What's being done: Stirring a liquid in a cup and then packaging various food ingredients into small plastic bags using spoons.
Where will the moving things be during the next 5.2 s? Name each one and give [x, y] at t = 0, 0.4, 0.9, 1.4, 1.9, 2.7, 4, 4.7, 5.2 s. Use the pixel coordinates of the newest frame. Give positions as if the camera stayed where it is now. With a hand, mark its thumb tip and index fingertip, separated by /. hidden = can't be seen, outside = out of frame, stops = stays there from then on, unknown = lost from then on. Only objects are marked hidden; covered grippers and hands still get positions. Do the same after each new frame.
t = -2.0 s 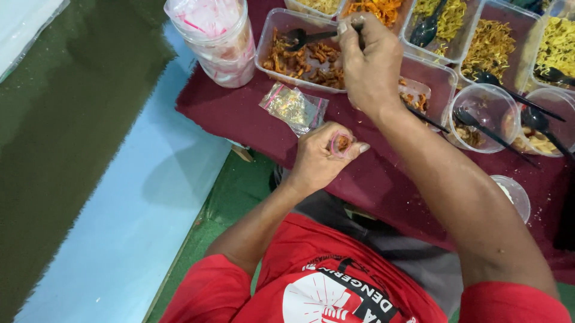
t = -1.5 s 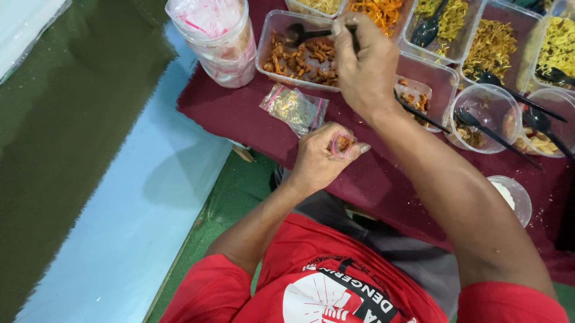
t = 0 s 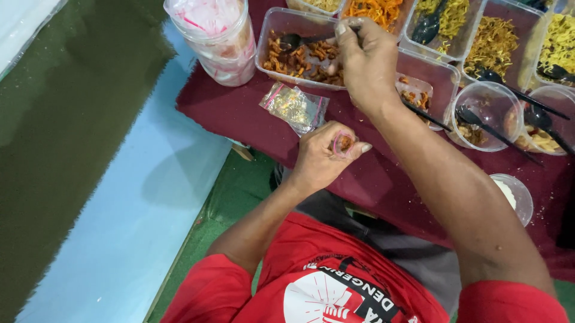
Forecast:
black plastic spork: [313, 39] [314, 40] [335, 37] [391, 57] [421, 87] [407, 137] [399, 155] [353, 57] [359, 59]
small zip bag of orange-brown food: [343, 143] [343, 142] [344, 143] [345, 143] [344, 141] [344, 139] [341, 139] [350, 154] [350, 153]
left hand: [367, 143]/[348, 145] [367, 143]/[349, 146] [368, 145]/[350, 145] [370, 145]/[354, 146] [371, 142]/[356, 143] [364, 145]/[355, 135] [363, 145]/[354, 136] [376, 162]/[360, 157] [376, 160]/[360, 156]
right hand: [339, 27]/[335, 34] [341, 28]/[339, 36] [370, 27]/[363, 35] [430, 50]/[422, 61] [473, 79]/[463, 85] [461, 137]/[450, 136] [437, 171]/[435, 165] [383, 50]/[377, 63] [410, 60]/[418, 40]

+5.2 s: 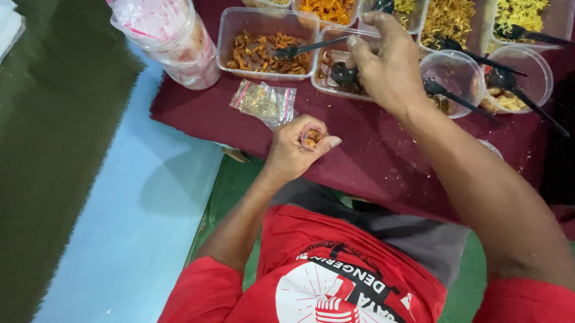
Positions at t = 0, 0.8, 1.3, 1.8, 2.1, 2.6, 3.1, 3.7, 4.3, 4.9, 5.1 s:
small zip bag of orange-brown food: [312, 137] [372, 141] [390, 147] [385, 147] [382, 150] [385, 154] [392, 158] [410, 156] [422, 160] [412, 167] [409, 166]
left hand: [337, 140]/[322, 138] [400, 136]/[388, 135] [414, 142]/[402, 138] [411, 142]/[398, 139] [407, 144]/[394, 141] [412, 152]/[397, 142] [409, 158]/[401, 149] [416, 175]/[407, 133] [407, 162]/[418, 149] [407, 156]/[414, 154] [404, 153]/[412, 152]
right hand: [353, 39]/[359, 19] [410, 168]/[408, 172] [413, 167]/[423, 160] [407, 169]/[415, 179] [415, 173]/[406, 174] [407, 179]/[416, 172] [404, 170]/[406, 165] [435, 162]/[433, 162] [443, 169]/[441, 167] [438, 168]/[433, 160] [419, 172]/[429, 155]

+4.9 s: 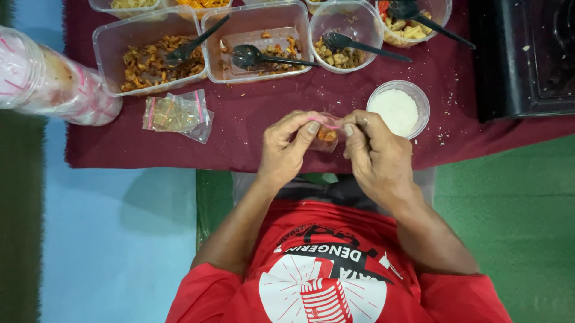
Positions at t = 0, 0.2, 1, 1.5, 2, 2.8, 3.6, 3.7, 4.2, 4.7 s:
small zip bag of orange-brown food: [326, 133] [323, 133] [325, 134] [328, 134] [329, 132] [332, 119] [340, 113] stops
left hand: [317, 123]/[325, 118] [313, 121]/[322, 117] [327, 135]/[327, 119] [321, 137]/[326, 114] [311, 122]/[309, 99] [306, 114]/[302, 97] [314, 117]/[318, 109] [314, 120]/[318, 113] [299, 121]/[302, 113] [281, 122]/[281, 117]
right hand: [349, 126]/[341, 120] [335, 136]/[337, 115] [337, 127]/[333, 121] [339, 127]/[336, 121] [351, 123]/[351, 110] [307, 162]/[319, 137] [320, 160]/[328, 146] [321, 161]/[329, 160] [324, 147]/[330, 151] [280, 111]/[285, 116]

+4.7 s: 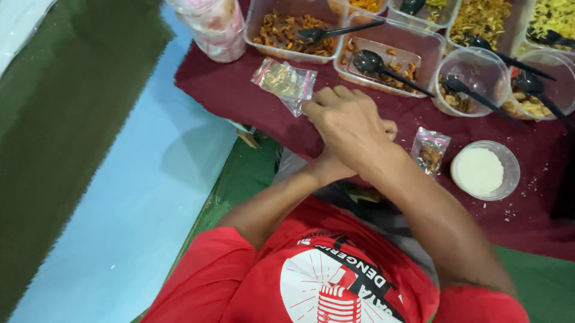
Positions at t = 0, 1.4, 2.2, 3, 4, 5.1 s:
empty clear zip bag: hidden hidden hidden [287, 84] [410, 112] [402, 148]
stack of small clear zip bags: [284, 83] [283, 80] [296, 89] [309, 84] stops
left hand: [379, 137]/[382, 133] [370, 153]/[364, 156] [373, 155]/[359, 160] [376, 150]/[358, 162] [350, 108]/[387, 125] [392, 131]/[396, 124]
right hand: [376, 127]/[376, 133] [318, 82]/[319, 82] [318, 90]/[316, 88] [306, 99]/[308, 97] [403, 137]/[398, 131] [401, 183]/[406, 175]

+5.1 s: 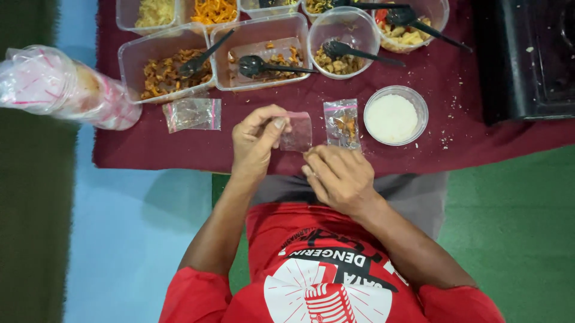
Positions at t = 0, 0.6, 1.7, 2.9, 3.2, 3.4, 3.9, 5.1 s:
empty clear zip bag: [296, 132] [293, 126] [290, 137] [288, 142] [294, 137] [304, 129] [307, 123] [303, 122]
left hand: [283, 119]/[286, 111] [279, 119]/[283, 113] [287, 121]/[290, 118] [310, 167]/[301, 121] [315, 157]/[305, 121] [325, 147]/[317, 118] [329, 149]/[316, 104] [328, 141]/[314, 109]
right hand: [304, 166]/[306, 156] [301, 147]/[310, 135] [295, 134]/[292, 123] [288, 150]/[299, 145] [295, 151]/[304, 141] [307, 133]/[314, 134] [313, 138]/[319, 129] [311, 127]/[307, 131]

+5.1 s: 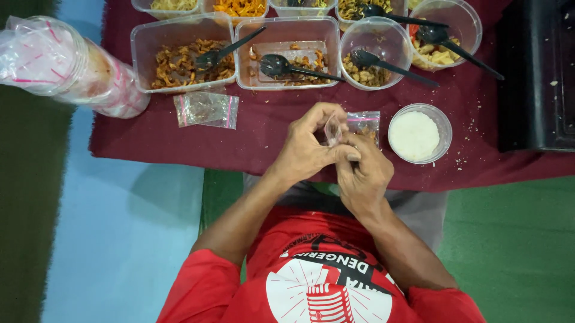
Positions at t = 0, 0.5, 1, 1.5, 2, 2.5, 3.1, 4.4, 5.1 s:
empty clear zip bag: [333, 131] [327, 127] [331, 132] [336, 133] [335, 136] [331, 138] [331, 138] [355, 125] [361, 121]
left hand: [358, 154]/[345, 119] [357, 142]/[339, 125] [352, 135]/[336, 133] [353, 137]/[338, 130] [353, 135]/[342, 127] [347, 133]/[343, 126] [348, 132]/[342, 128] [353, 150]/[338, 98] [331, 129]/[306, 84]
right hand: [344, 138]/[338, 141] [349, 143]/[347, 132] [329, 154]/[333, 143] [332, 147]/[346, 135] [332, 146]/[333, 141] [327, 148]/[332, 138] [328, 152]/[327, 148] [366, 143]/[368, 134] [378, 134]/[375, 131]

